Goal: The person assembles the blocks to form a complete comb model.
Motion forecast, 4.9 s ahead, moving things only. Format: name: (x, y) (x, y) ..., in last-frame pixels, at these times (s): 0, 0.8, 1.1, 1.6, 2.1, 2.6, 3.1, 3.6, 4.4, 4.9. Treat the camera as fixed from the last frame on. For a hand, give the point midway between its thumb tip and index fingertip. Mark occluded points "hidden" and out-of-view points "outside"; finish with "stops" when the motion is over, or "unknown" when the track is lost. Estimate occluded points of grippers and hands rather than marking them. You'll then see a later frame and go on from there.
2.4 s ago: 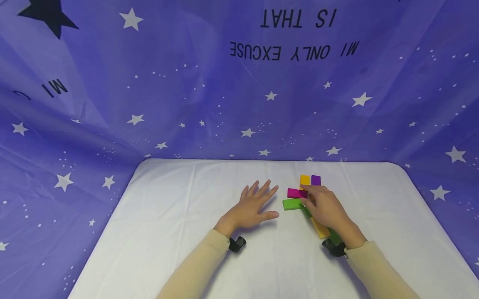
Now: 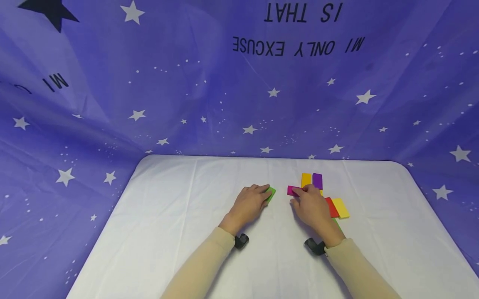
green rectangular block: (269, 194) (255, 186) (251, 180) (251, 173) stops
magenta rectangular block: (295, 191) (288, 193) (286, 193) (284, 192) (285, 192) (283, 193) (280, 193) (270, 190) (255, 187) (252, 187)
left hand: (270, 197) (257, 188) (254, 182) (254, 175) (254, 171) stops
right hand: (293, 196) (287, 197) (284, 198) (283, 197) (285, 194) (282, 193) (280, 193) (269, 191) (253, 189) (249, 190)

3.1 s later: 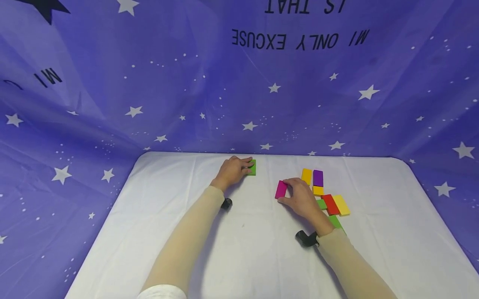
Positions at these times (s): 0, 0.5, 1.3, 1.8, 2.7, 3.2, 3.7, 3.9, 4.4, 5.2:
magenta rectangular block: (281, 190) (271, 188) (255, 184) (252, 185) stops
right hand: (280, 191) (269, 189) (253, 186) (249, 187) (251, 187) (250, 185) (250, 184) (250, 185) (250, 185) (287, 171)

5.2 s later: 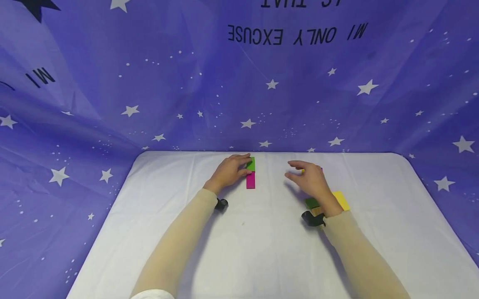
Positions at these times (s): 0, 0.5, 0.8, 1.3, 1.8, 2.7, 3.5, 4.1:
orange-yellow rectangular block: (306, 174) (306, 174) (306, 174) (306, 173) (305, 173) (295, 171) (276, 179) (262, 188)
right hand: (286, 169) (311, 168) (307, 171) (305, 174) (304, 173) (295, 173) (273, 180) (261, 189)

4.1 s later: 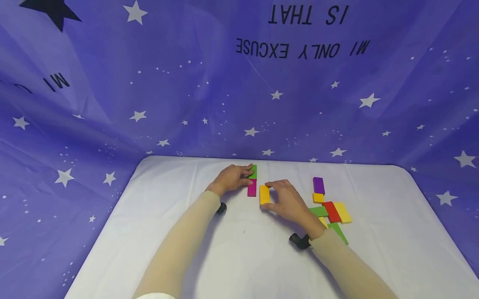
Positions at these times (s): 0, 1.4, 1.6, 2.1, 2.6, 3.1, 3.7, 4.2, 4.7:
orange-yellow rectangular block: (264, 195) (253, 205) stops
right hand: (263, 197) (251, 207) (251, 207) (252, 210) (251, 209) (251, 208) (256, 203) (285, 188) (309, 188)

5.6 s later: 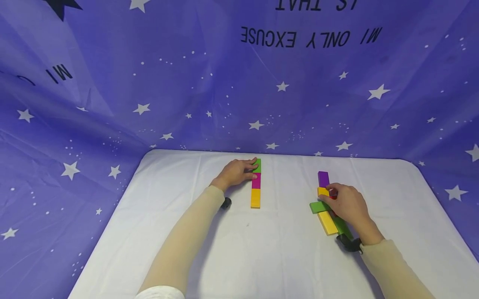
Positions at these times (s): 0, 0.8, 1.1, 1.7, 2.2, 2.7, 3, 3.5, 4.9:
small orange-yellow square block: (323, 192) (315, 191) (311, 190) (301, 184) (301, 185) (301, 185) (300, 186) (295, 185) (274, 196)
right hand: (324, 194) (316, 194) (311, 192) (300, 184) (300, 185) (300, 187) (300, 187) (295, 185) (272, 197)

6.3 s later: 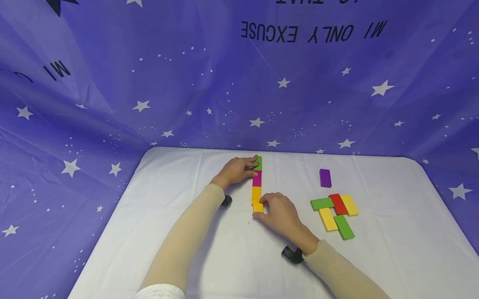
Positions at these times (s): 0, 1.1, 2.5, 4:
right hand: (256, 211) (256, 215) (256, 213) (320, 170)

